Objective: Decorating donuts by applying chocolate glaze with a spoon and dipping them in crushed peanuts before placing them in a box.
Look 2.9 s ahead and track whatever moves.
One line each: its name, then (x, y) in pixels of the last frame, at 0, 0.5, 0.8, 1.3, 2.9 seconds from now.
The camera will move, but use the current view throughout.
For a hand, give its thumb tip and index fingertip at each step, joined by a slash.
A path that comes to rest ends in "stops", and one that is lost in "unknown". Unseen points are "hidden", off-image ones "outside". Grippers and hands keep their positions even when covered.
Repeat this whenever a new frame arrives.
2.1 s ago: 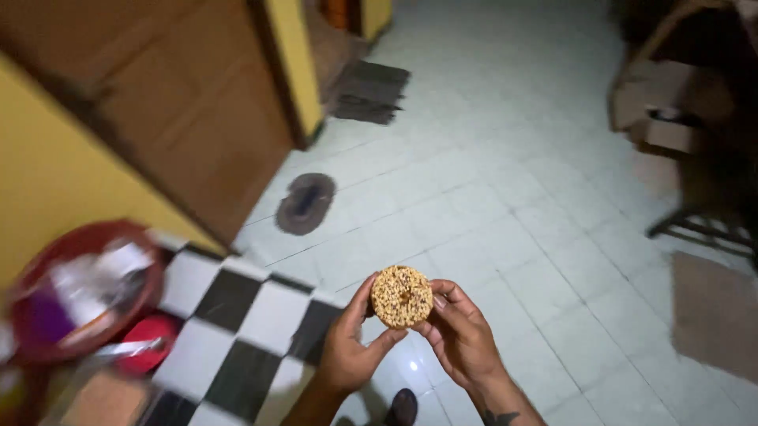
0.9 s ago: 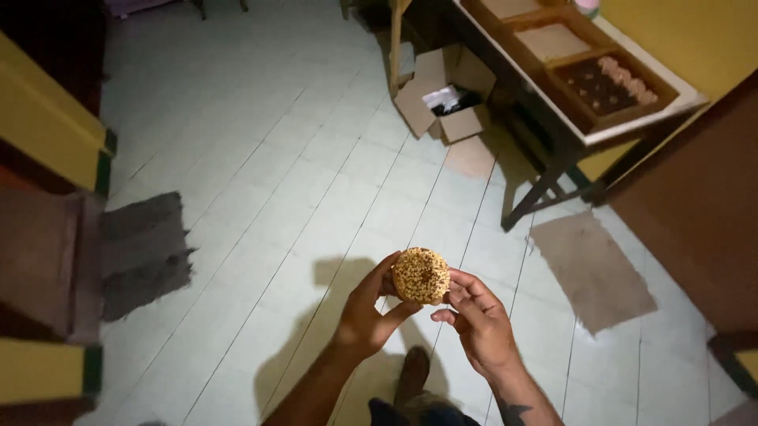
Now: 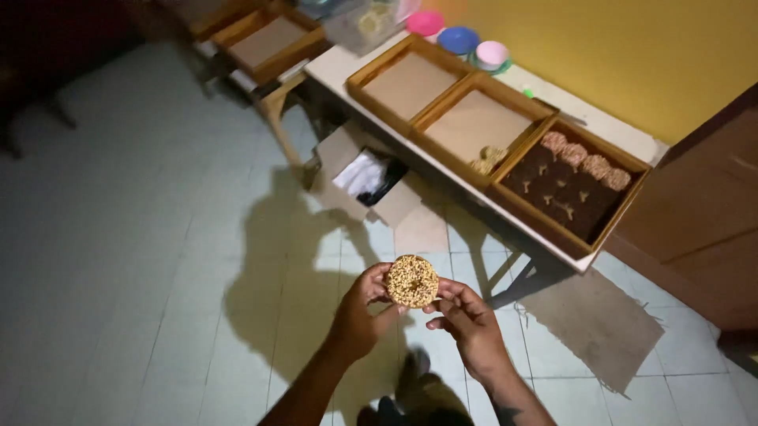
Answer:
peanut-coated donut: (412, 280) (442, 154) (454, 131) (460, 148) (464, 157)
left hand: (406, 308)/(392, 268) (430, 164)/(431, 140) (438, 134)/(449, 117) (445, 146)/(464, 138) (453, 148)/(471, 140)
right hand: (442, 303)/(435, 286) (458, 173)/(455, 166) (459, 143)/(458, 142) (455, 147)/(458, 155) (416, 343)/(427, 343)

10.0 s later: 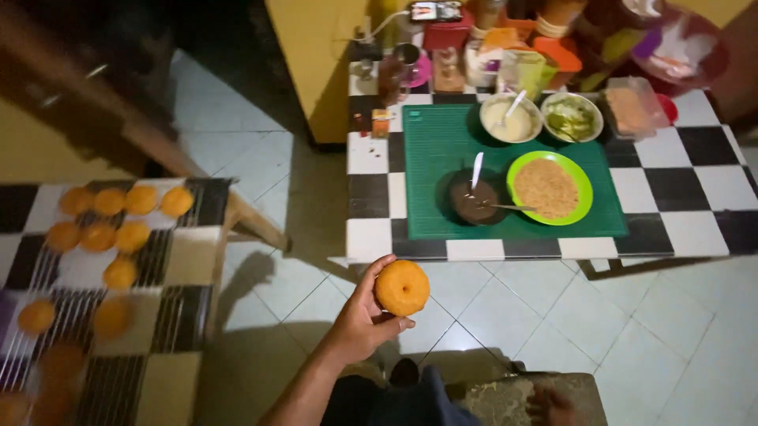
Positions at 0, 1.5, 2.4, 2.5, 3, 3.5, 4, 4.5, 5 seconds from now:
golden fried donut: (402, 288) (459, 206) (460, 215) (459, 214) (457, 211) (457, 213) (455, 213) (465, 212) (485, 209)
metal spoon: (503, 206) (529, 205) (535, 223) (535, 221) (533, 217) (541, 221) (537, 221) (553, 209) (552, 210)
left hand: (409, 323)/(393, 259) (474, 225)/(442, 193) (482, 233)/(443, 203) (479, 233)/(441, 203) (474, 229)/(440, 199) (475, 229)/(440, 200) (473, 228)/(438, 200) (481, 227)/(450, 200) (500, 227)/(472, 195)

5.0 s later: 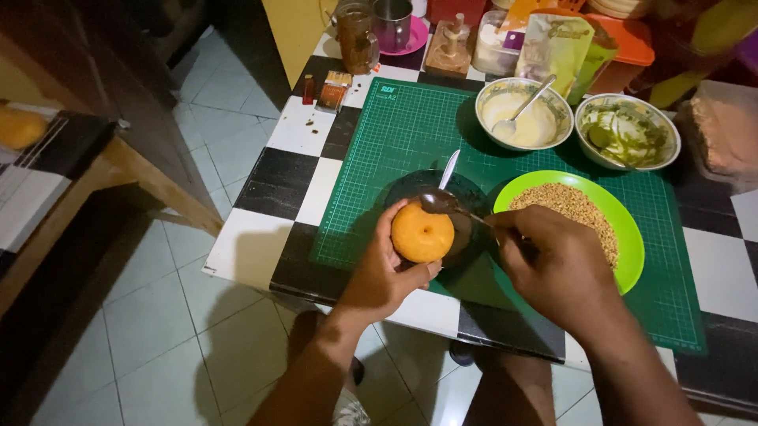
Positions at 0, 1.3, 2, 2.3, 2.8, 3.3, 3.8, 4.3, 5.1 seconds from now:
golden fried donut: (422, 231) (428, 236) (431, 240) (431, 241) (422, 244) (423, 243) (421, 244) (417, 246) (414, 247)
metal spoon: (459, 209) (454, 247) (453, 237) (459, 235) (461, 244) (454, 254) (451, 254) (448, 260) (445, 266)
left hand: (438, 268)/(410, 203) (445, 272)/(414, 206) (447, 279)/(416, 210) (446, 281)/(416, 211) (450, 282)/(405, 216) (445, 282)/(405, 213) (441, 280)/(407, 227) (440, 286)/(402, 219) (438, 284)/(400, 223)
right hand: (503, 240)/(488, 225) (504, 284)/(490, 267) (498, 268)/(485, 251) (498, 267)/(486, 249) (505, 276)/(486, 261) (498, 284)/(481, 269) (497, 290)/(478, 272) (496, 298)/(473, 278) (491, 303)/(471, 282)

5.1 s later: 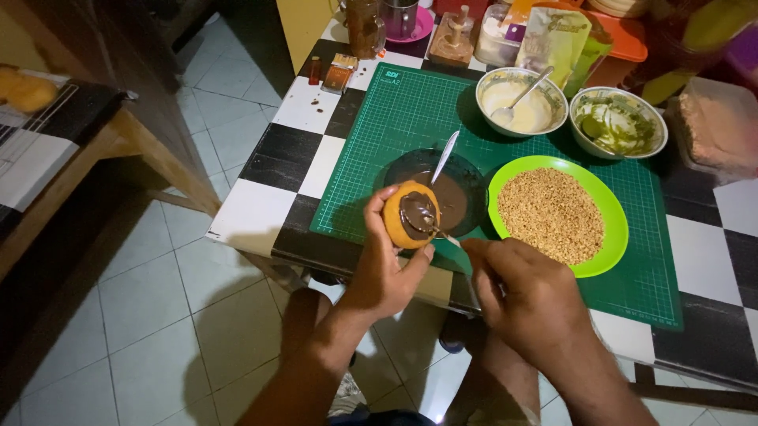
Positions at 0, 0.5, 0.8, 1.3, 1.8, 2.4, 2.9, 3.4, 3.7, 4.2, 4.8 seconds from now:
golden fried donut: (411, 214) (411, 217) (411, 215) (418, 223) (411, 219) (411, 220) (414, 221) (418, 223) (417, 222) (415, 223) (420, 227)
metal spoon: (439, 232) (436, 237) (442, 229) (450, 228) (452, 225) (438, 242) (444, 235) (446, 243) (449, 235) stops
left hand: (432, 249)/(398, 191) (435, 253)/(387, 186) (436, 251)/(398, 191) (442, 259)/(405, 201) (439, 254)/(399, 192) (435, 258)/(390, 189) (437, 258)/(398, 191) (438, 260)/(399, 189) (437, 256)/(404, 194) (439, 258)/(395, 199) (439, 269)/(406, 194)
right hand: (481, 267)/(463, 247) (481, 273)/(463, 253) (485, 267)/(468, 246) (490, 262)/(474, 244) (493, 264)/(476, 246) (486, 277)/(468, 261) (492, 270)/(473, 257) (499, 278)/(478, 262) (497, 270)/(477, 255) stops

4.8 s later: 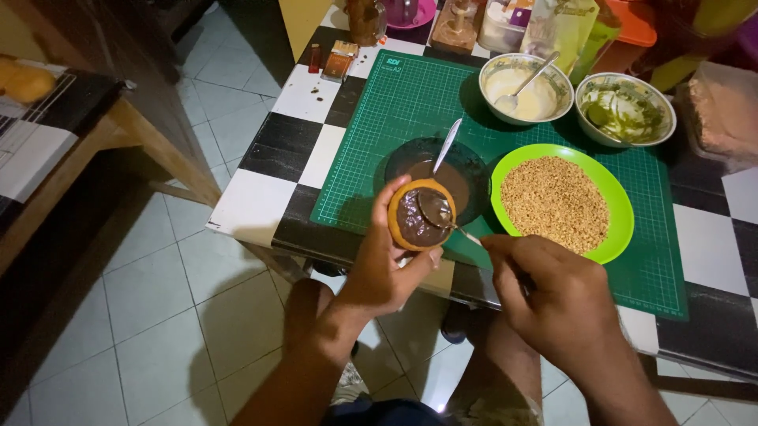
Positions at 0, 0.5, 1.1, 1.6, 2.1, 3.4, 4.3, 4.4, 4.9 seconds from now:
metal spoon: (455, 226) (443, 231) (441, 234) (448, 229) (442, 237) (457, 230) (456, 229) (461, 224) (457, 207)
left hand: (441, 258)/(407, 182) (437, 252)/(397, 183) (437, 247)/(392, 184) (441, 254)/(399, 187) (440, 252)/(395, 189) (445, 263)/(405, 196) (442, 259)/(404, 194) (443, 257)/(405, 193) (439, 238)/(409, 167)
right hand: (502, 261)/(484, 245) (491, 269)/(472, 251) (490, 270)/(474, 259) (497, 266)/(478, 248) (493, 272)/(471, 256) (503, 269)/(484, 250) (502, 269)/(485, 251) (501, 264)/(488, 247) (496, 243)/(482, 226)

